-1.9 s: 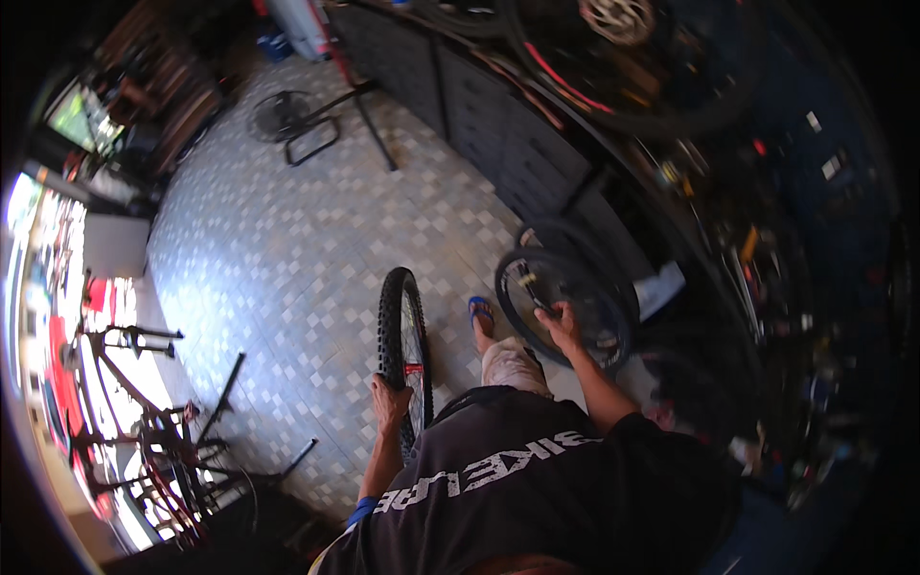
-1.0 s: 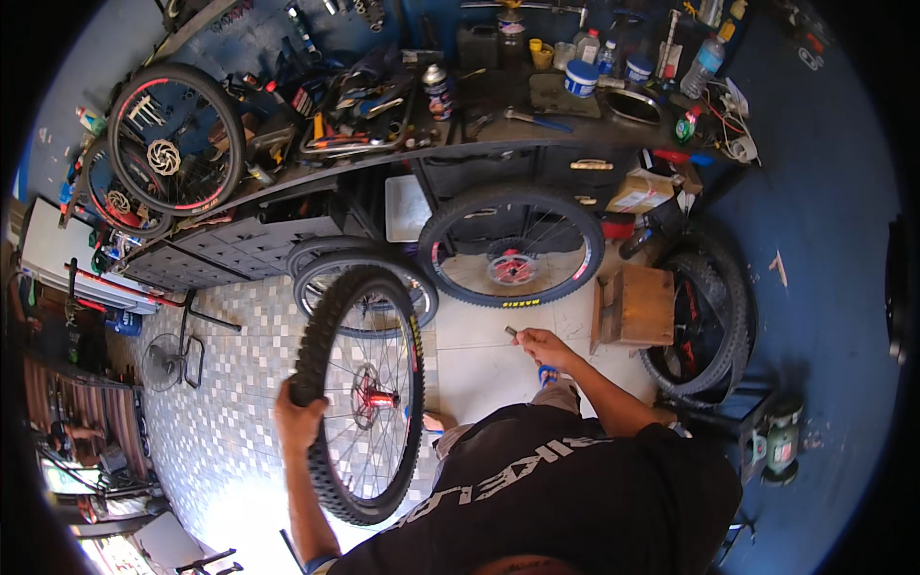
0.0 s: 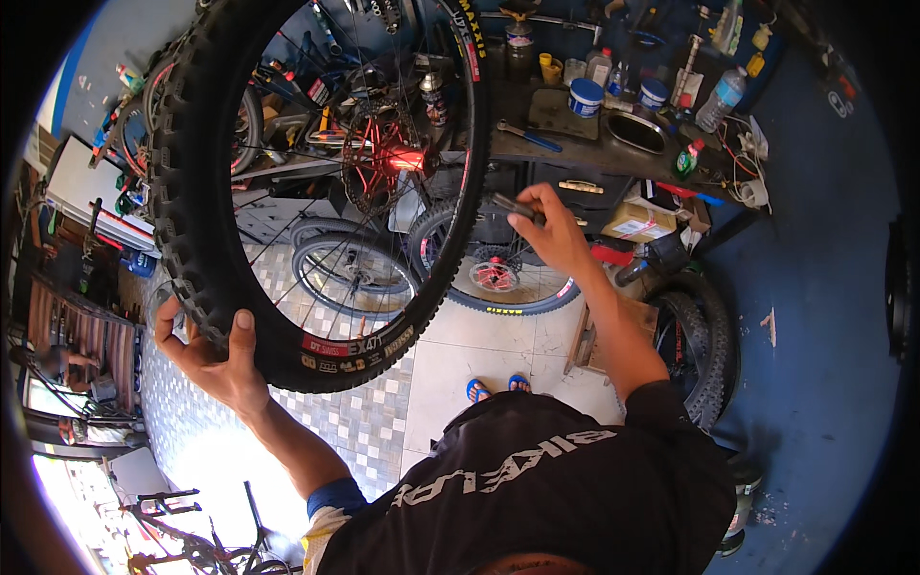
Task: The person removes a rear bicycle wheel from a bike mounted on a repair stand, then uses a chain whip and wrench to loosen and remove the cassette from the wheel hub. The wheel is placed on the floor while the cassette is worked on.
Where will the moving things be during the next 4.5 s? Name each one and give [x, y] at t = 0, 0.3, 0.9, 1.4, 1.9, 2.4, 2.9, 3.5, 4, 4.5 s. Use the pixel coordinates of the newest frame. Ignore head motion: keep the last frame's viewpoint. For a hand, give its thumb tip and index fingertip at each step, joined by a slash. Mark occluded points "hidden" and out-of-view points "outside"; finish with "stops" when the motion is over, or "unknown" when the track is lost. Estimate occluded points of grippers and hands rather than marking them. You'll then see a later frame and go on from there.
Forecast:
Maxxis bicycle wheel with red hub: [338, 172] [321, 173] [321, 158] [329, 152] stops
short cylindrical metal hub tool: [517, 208] [469, 169] [449, 149] stops
left hand: [239, 311]/[175, 298] [241, 306]/[177, 296] [228, 300]/[165, 296] stops
right hand: [514, 216]/[523, 197] [471, 174]/[477, 168] [455, 154]/[464, 153] [459, 156]/[468, 139] stops

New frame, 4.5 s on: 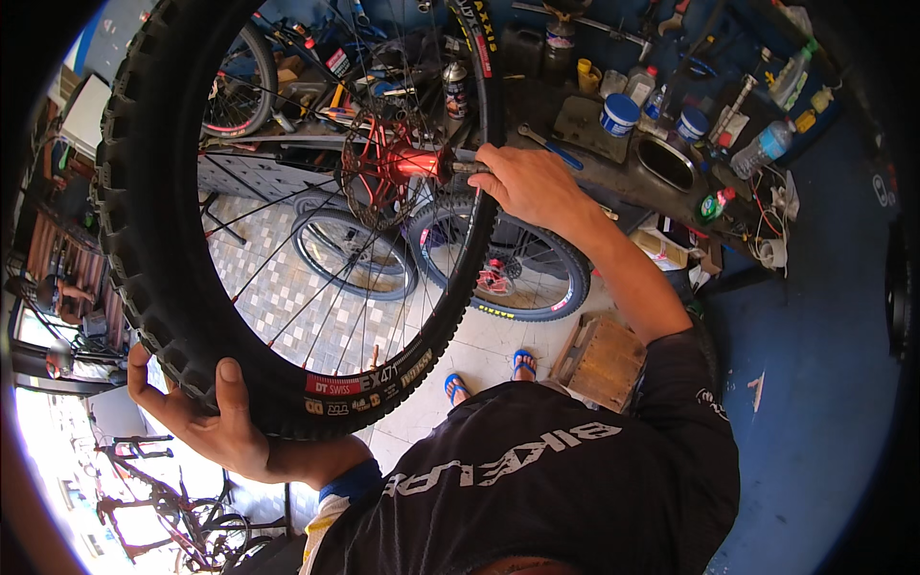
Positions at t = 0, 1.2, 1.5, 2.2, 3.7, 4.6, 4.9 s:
Maxxis bicycle wheel with red hub: [323, 185] [335, 164] [327, 163] [319, 175] [354, 162] [353, 159] [361, 156]
short cylindrical metal hub tool: [470, 167] [483, 173] [479, 173] [477, 173] [643, 222] [598, 154] [606, 154]
left hand: [214, 358]/[141, 338] [193, 228]/[214, 152] [224, 172]/[348, 151] [232, 166]/[343, 159] [239, 202]/[349, 170] [224, 210]/[333, 173] [233, 205]/[338, 172]
right hand: [474, 180]/[491, 164] [488, 186]/[505, 168] [488, 187]/[509, 176] [492, 186]/[506, 168] [636, 229]/[650, 217] [602, 151]/[598, 175] [602, 149]/[608, 165]

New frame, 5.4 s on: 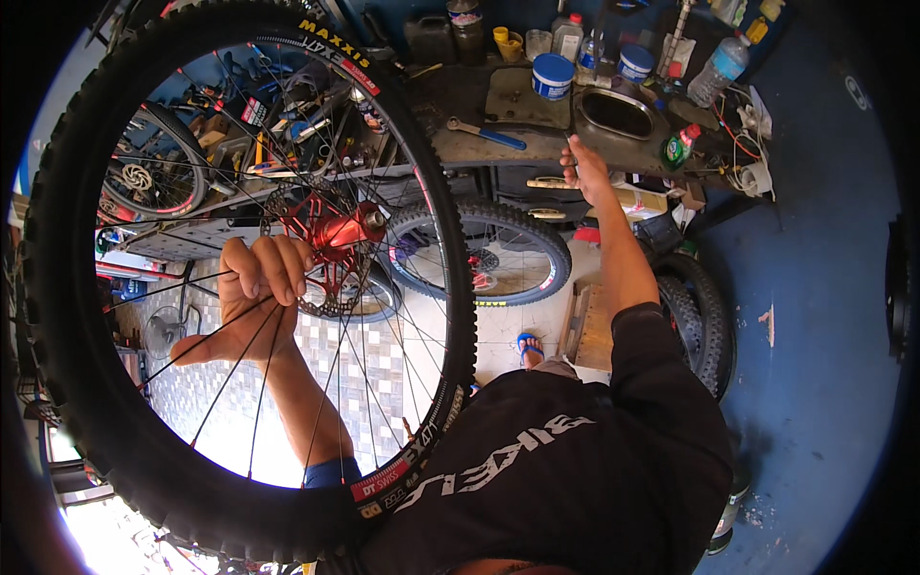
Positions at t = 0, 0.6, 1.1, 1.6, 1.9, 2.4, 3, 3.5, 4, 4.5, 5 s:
Maxxis bicycle wheel with red hub: [270, 266] [268, 270] [270, 279] [368, 343] [640, 201] [335, 342] [263, 421] [266, 314] [254, 283] [244, 291] [246, 296]
short cylindrical metal hub tool: [574, 162] [577, 155] [546, 241] [505, 337] [547, 338] hidden hidden hidden [495, 217] [430, 205] [416, 210]
left hand: [172, 368]/[249, 290] [170, 369]/[246, 291] [118, 364]/[56, 351] unknown
right hand: [572, 137]/[562, 152] [569, 149]/[577, 154] [549, 271]/[553, 287] [504, 327]/[497, 324] [554, 314]/[537, 314] [544, 302]/[522, 314] [445, 281]/[445, 300] [455, 297]/[462, 300] [488, 228]/[479, 199] [436, 221]/[432, 197] [426, 221]/[423, 202]

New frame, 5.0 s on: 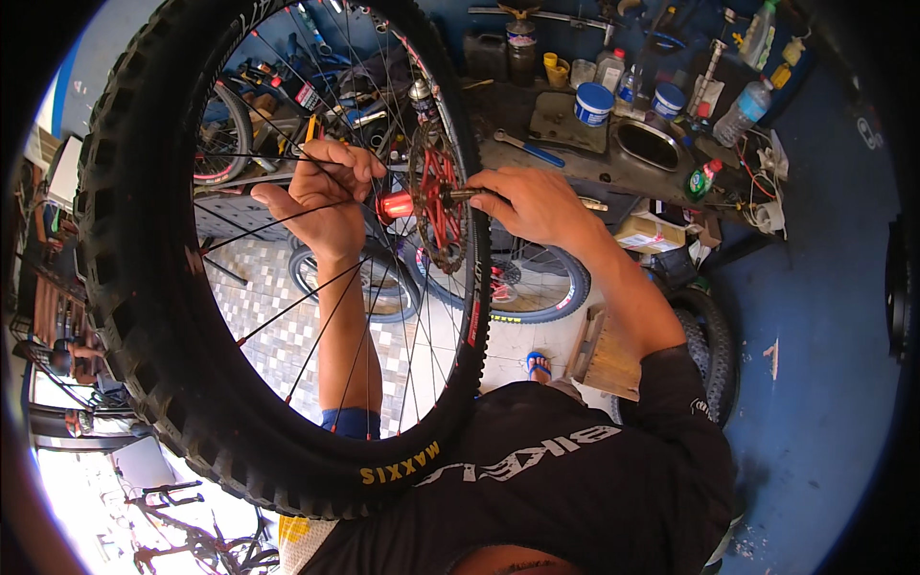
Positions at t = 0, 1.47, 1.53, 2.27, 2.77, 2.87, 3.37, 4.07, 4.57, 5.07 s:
left hand: [237, 200]/[341, 159] [252, 181]/[345, 160] [253, 179]/[345, 158] [257, 177]/[346, 157] [258, 177]/[347, 159] stops
right hand: [477, 203]/[475, 187] [480, 207]/[487, 188] [480, 205]/[488, 186] [483, 208]/[492, 181] [481, 206]/[496, 181] [482, 206]/[497, 181] [480, 201]/[495, 185] [489, 200]/[489, 185] [480, 203]/[492, 180] [487, 204]/[493, 187]

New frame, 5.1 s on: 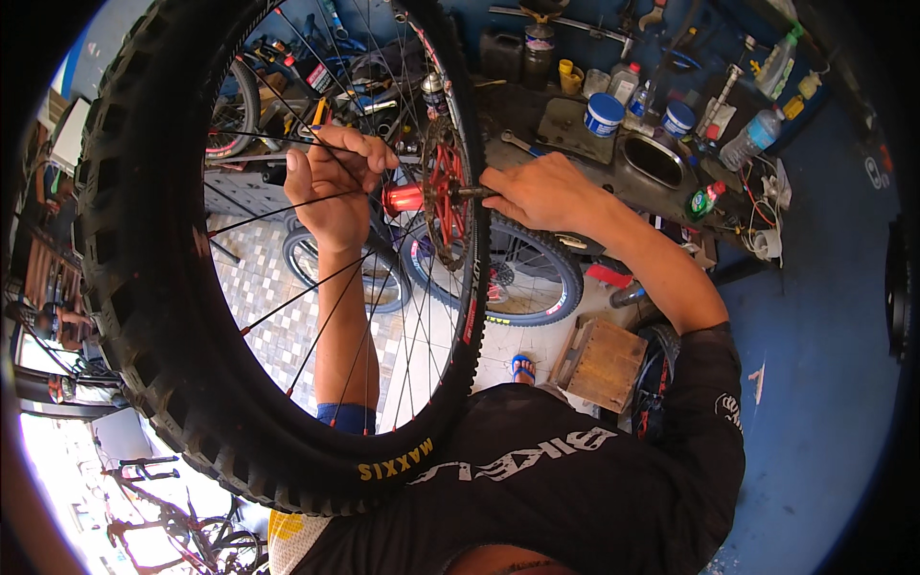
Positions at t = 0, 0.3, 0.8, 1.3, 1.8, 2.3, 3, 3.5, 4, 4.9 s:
Maxxis bicycle wheel with red hub: [305, 226] [304, 227] [305, 223] [305, 227] [334, 213] [337, 206] [339, 205] [341, 205] [333, 204] [320, 203]
short cylindrical metal hub tool: [476, 191] [475, 192] [470, 189] [627, 156] [641, 178] [613, 169] [601, 168] [600, 173] [588, 219] [560, 303]
left hand: [273, 154]/[356, 146] [271, 156]/[355, 148] [222, 142]/[344, 139] [258, 121]/[293, 158] [268, 124]/[300, 162] [269, 128]/[300, 163] unknown
right hand: [491, 204]/[498, 187] [491, 204]/[493, 188] [473, 204]/[483, 186] [616, 150]/[620, 151] [633, 183]/[648, 179] [608, 168]/[622, 174] [594, 166]/[607, 174] [595, 166]/[597, 183] [591, 177]/[596, 179] [558, 294]/[563, 305]

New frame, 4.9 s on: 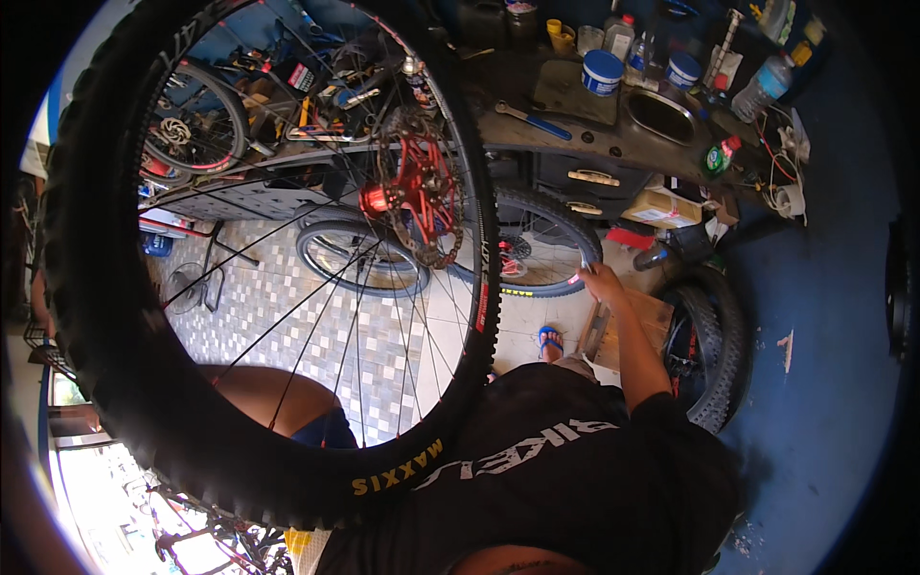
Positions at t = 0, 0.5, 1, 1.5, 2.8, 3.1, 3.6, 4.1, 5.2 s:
Maxxis bicycle wheel with red hub: [295, 223] [291, 263] [305, 345] [357, 348] [359, 263] [365, 261] [361, 257] [349, 252] [327, 247]
short cylindrical metal hub tool: [578, 277] [578, 288] [561, 308] [591, 331] [515, 138] stops
left hand: [72, 347]/[59, 260] [144, 338]/[128, 304] [232, 419]/[186, 376] [347, 350]/[349, 317] [338, 262]/[336, 232] [348, 254]/[344, 223] [407, 279]/[400, 275] [397, 275]/[388, 259] [339, 260]/[337, 253]
right hand: [575, 268]/[582, 278] [564, 289]/[572, 293] [545, 313]/[556, 310] [584, 333]/[592, 322] [511, 183]/[511, 169] [517, 236]/[521, 221] [537, 241]/[545, 232] [471, 176]/[472, 164] [376, 188]/[381, 180]

